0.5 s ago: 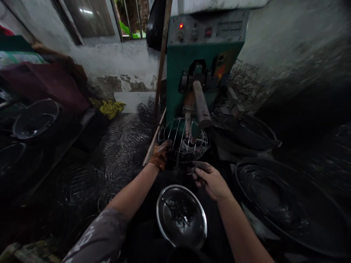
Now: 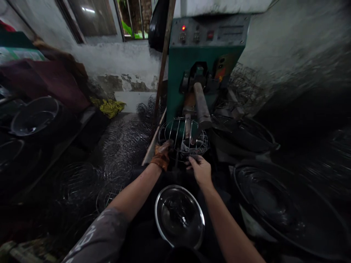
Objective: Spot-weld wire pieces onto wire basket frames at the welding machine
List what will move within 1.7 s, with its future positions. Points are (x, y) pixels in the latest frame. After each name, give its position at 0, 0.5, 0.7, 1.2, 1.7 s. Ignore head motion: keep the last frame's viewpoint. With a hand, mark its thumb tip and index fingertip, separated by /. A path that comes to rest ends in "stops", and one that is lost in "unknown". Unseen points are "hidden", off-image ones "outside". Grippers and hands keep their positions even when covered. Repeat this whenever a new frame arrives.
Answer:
small bent wire piece: (188, 159) (188, 156) (188, 155) (189, 149) (189, 149)
right hand: (189, 155)/(190, 158) (188, 154)/(190, 155) (188, 152)/(190, 154) (191, 148)/(192, 149) (191, 146)/(191, 148)

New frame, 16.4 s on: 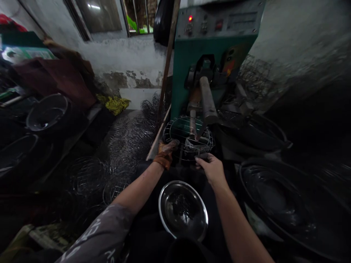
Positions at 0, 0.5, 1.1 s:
small bent wire piece: (193, 159) (190, 157) (192, 152)
right hand: (195, 157)/(197, 157) (193, 154)/(192, 156) (194, 148)/(194, 150)

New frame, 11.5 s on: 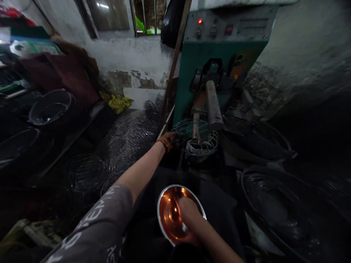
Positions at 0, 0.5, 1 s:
small bent wire piece: hidden (177, 200) (196, 171)
right hand: (182, 204)/(176, 201) (183, 207)/(176, 204) (197, 168)/(199, 171)

